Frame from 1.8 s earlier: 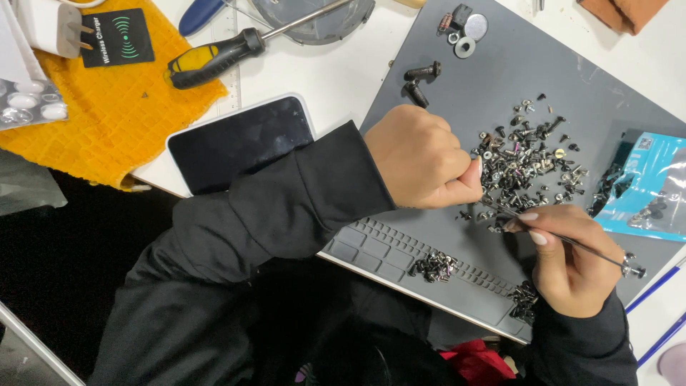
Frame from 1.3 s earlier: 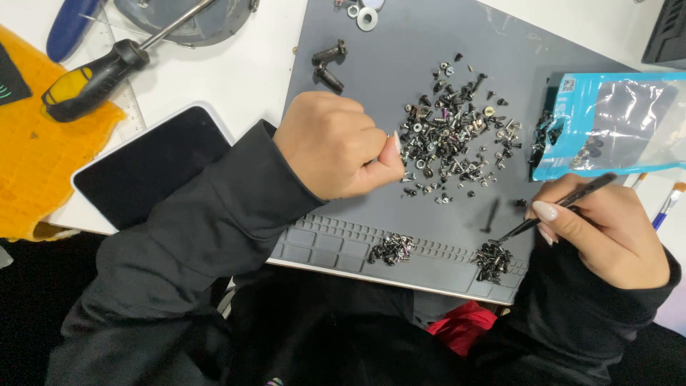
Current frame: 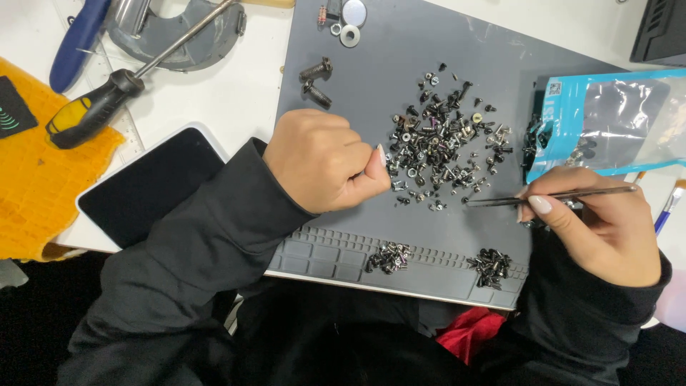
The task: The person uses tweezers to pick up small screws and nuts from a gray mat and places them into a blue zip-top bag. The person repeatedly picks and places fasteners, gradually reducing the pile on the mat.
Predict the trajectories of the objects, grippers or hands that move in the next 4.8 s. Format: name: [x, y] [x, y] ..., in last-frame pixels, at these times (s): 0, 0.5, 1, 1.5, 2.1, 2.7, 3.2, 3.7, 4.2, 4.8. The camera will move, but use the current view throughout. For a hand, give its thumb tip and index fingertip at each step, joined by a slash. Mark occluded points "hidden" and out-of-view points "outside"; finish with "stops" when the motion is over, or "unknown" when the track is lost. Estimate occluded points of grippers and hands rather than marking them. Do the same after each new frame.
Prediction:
black metal tweezers: [551, 196] [597, 165] [593, 156] [577, 207] [510, 224] [569, 185] [536, 173] [543, 170] [534, 214] [533, 218]
right hand: [536, 197]/[529, 202] [606, 162]/[601, 161] [587, 144]/[588, 151] [558, 209]/[552, 216] [501, 231]/[524, 248] [547, 180]/[540, 179] [523, 169]/[521, 166] [531, 164]/[529, 162] [528, 219]/[525, 237] [526, 227]/[525, 234]

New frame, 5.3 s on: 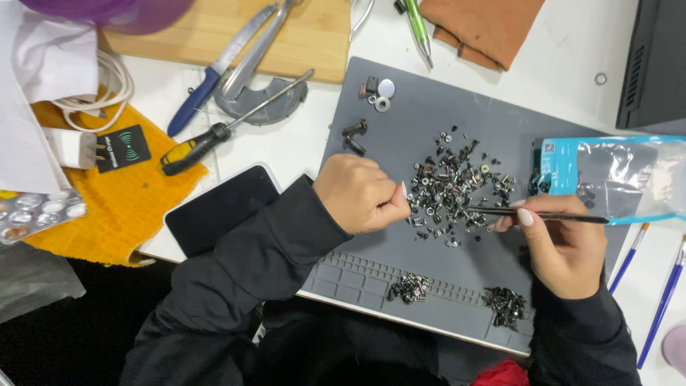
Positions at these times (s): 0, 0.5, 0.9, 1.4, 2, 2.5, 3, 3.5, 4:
black metal tweezers: [537, 214] [524, 211] [531, 210] [544, 248] [569, 233] [552, 225] [545, 235] [523, 256] [538, 252]
right hand: [524, 212]/[522, 208] [515, 208]/[517, 206] [520, 203]/[522, 205] [538, 249]/[534, 260] [557, 228]/[556, 238] [539, 224]/[535, 224] [537, 232]/[534, 235] [512, 259]/[511, 272] [531, 252]/[527, 263]

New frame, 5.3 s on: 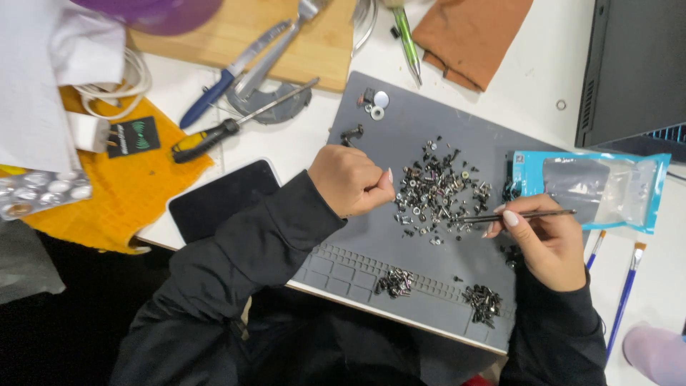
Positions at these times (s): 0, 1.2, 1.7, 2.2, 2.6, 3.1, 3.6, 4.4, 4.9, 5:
black metal tweezers: [517, 216] [519, 183] [507, 167] [591, 263] [550, 307] [545, 298] [558, 213] [535, 198] stops
right hand: [508, 216]/[503, 215] [517, 179]/[514, 176] [502, 158]/[501, 163] [590, 251]/[583, 256] [540, 295]/[529, 303] [542, 289]/[535, 299] [561, 203]/[555, 208] [536, 198]/[536, 193] [532, 199]/[527, 194] [534, 194]/[530, 192]

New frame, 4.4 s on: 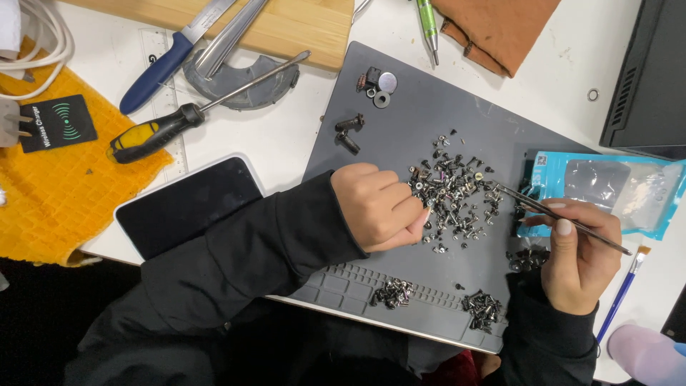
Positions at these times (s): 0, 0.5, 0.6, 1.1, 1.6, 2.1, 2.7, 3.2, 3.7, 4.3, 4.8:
black metal tweezers: [563, 220] [557, 221] [562, 219] [582, 246] [542, 270] [523, 272] [537, 282] [571, 257] [551, 247] [546, 246] [545, 249]
small black screw: [459, 286] [459, 286] [459, 286] [459, 286] [459, 286] [458, 287] [479, 300] hidden hidden hidden hidden
left hand: [421, 202]/[388, 221] [411, 203]/[385, 221] [417, 203]/[386, 219] [429, 201]/[400, 213] [427, 202]/[405, 214] [427, 202]/[401, 213] [427, 203]/[403, 213] [425, 205]/[397, 216] [409, 204]/[383, 221] stops
right hand: [565, 221]/[563, 212] [561, 223]/[553, 214] [562, 215]/[556, 211] [582, 247]/[566, 242] [545, 270]/[527, 271] [528, 274]/[512, 275] [535, 291]/[522, 297] [571, 256]/[561, 251] [553, 249]/[545, 241] [539, 244]/[537, 240] [542, 251]/[539, 243]

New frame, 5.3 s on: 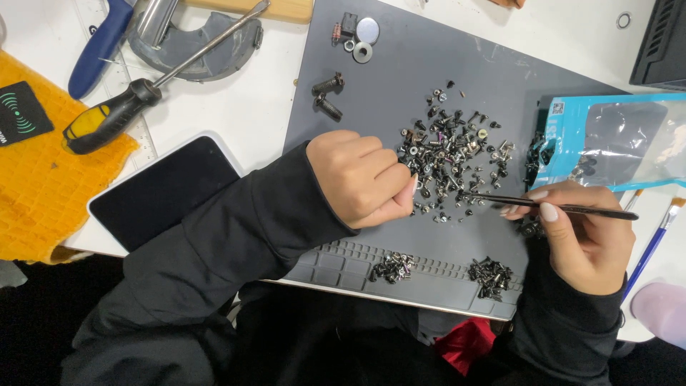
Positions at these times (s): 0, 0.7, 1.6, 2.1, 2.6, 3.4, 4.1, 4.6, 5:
black metal tweezers: [550, 205] [545, 247] [560, 221] [559, 234] [565, 232] [550, 245] [525, 269] [580, 227] [582, 210]
left hand: [404, 173]/[370, 191] [409, 170]/[375, 190] [406, 171]/[372, 191] [401, 168]/[368, 190] [401, 166]/[368, 190] [393, 164]/[367, 192] [398, 164]/[371, 188] [403, 168]/[370, 191] [401, 170]/[372, 191]
right hand: [545, 205]/[545, 199] [544, 248]/[534, 254] [549, 214]/[547, 216] [550, 229]/[551, 228] [559, 223]/[564, 227] [553, 234]/[551, 236] [527, 269]/[514, 261] [587, 217]/[576, 219] [587, 208]/[580, 201]

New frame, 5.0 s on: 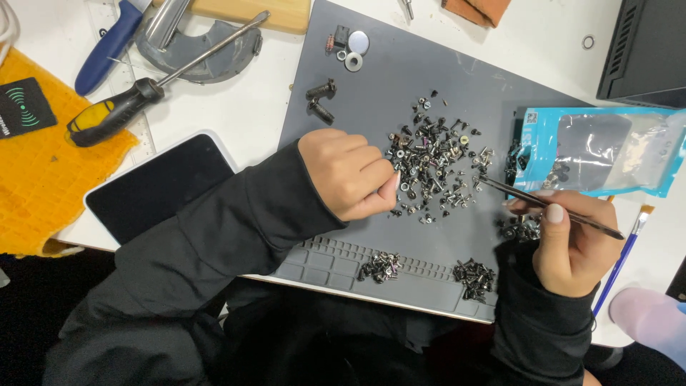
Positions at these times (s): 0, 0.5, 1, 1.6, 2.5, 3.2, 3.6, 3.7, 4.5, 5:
black metal tweezers: [552, 208] [550, 203] [538, 201] [513, 224] [456, 226] [455, 224] [455, 226] [455, 227] [454, 227] [501, 209]
right hand: [556, 205]/[551, 199] [552, 197]/[552, 197] [546, 197]/[542, 198] [518, 217]/[514, 221] [458, 215]/[460, 225] [457, 215]/[458, 223] [457, 217]/[459, 227] [457, 217]/[457, 227] [455, 220]/[453, 231] [506, 205]/[501, 205]

